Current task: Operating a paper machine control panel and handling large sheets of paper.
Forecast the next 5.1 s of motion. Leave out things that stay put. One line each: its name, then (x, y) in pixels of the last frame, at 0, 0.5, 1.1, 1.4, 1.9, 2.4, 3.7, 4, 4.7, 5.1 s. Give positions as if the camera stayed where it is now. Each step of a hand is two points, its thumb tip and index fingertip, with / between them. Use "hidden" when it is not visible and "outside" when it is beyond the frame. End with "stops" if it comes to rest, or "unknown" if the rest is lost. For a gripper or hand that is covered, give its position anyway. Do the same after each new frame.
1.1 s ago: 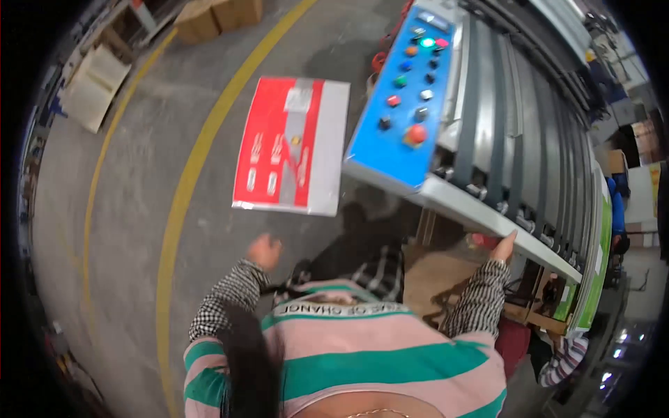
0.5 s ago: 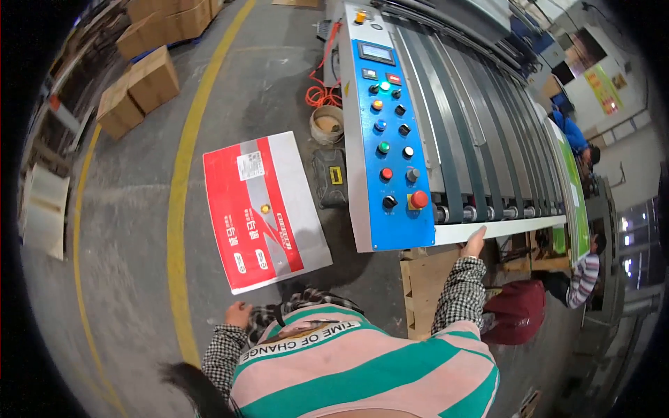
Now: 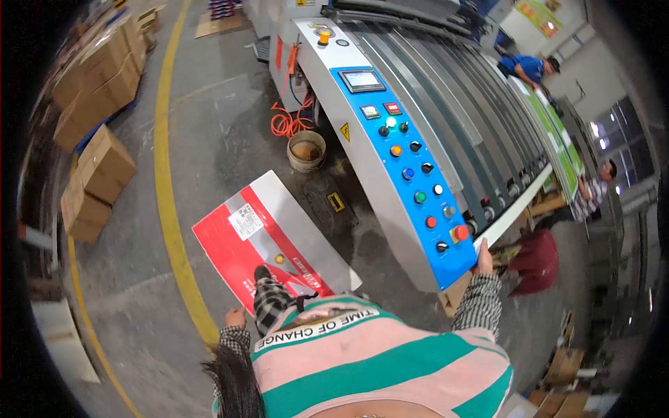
left hand: (241, 306)/(240, 310) (202, 172)/(198, 175) (286, 53)/(276, 55) (291, 35)/(278, 40) (292, 39)/(289, 42) (292, 37)/(288, 41) (269, 71)/(264, 76) (341, 182)/(334, 183) (421, 357)/(416, 354) (463, 318)/(458, 312)
right hand: (484, 239)/(474, 245) (476, 267)/(473, 278) (476, 291)/(473, 303) (476, 304)/(468, 315) (503, 223)/(500, 240) (443, 70)/(446, 75) (420, 276)/(416, 284) (345, 359)/(339, 358) outside (437, 398)/(431, 398)

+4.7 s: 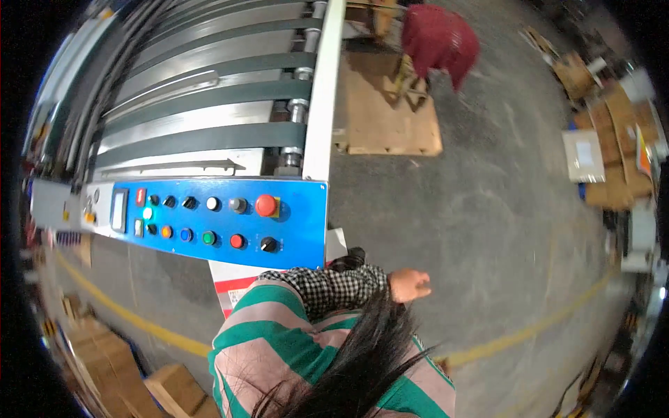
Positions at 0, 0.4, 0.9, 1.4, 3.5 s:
left hand: (428, 291)/(425, 282) (427, 202)/(417, 198) (394, 140)/(381, 138) (310, 94)/(307, 94) (361, 121)/(353, 124)
right hand: (446, 361)/(439, 362) (503, 238)/(499, 241) (394, 76)/(389, 86) (324, 20)/(320, 33) (316, 21)/(319, 33)

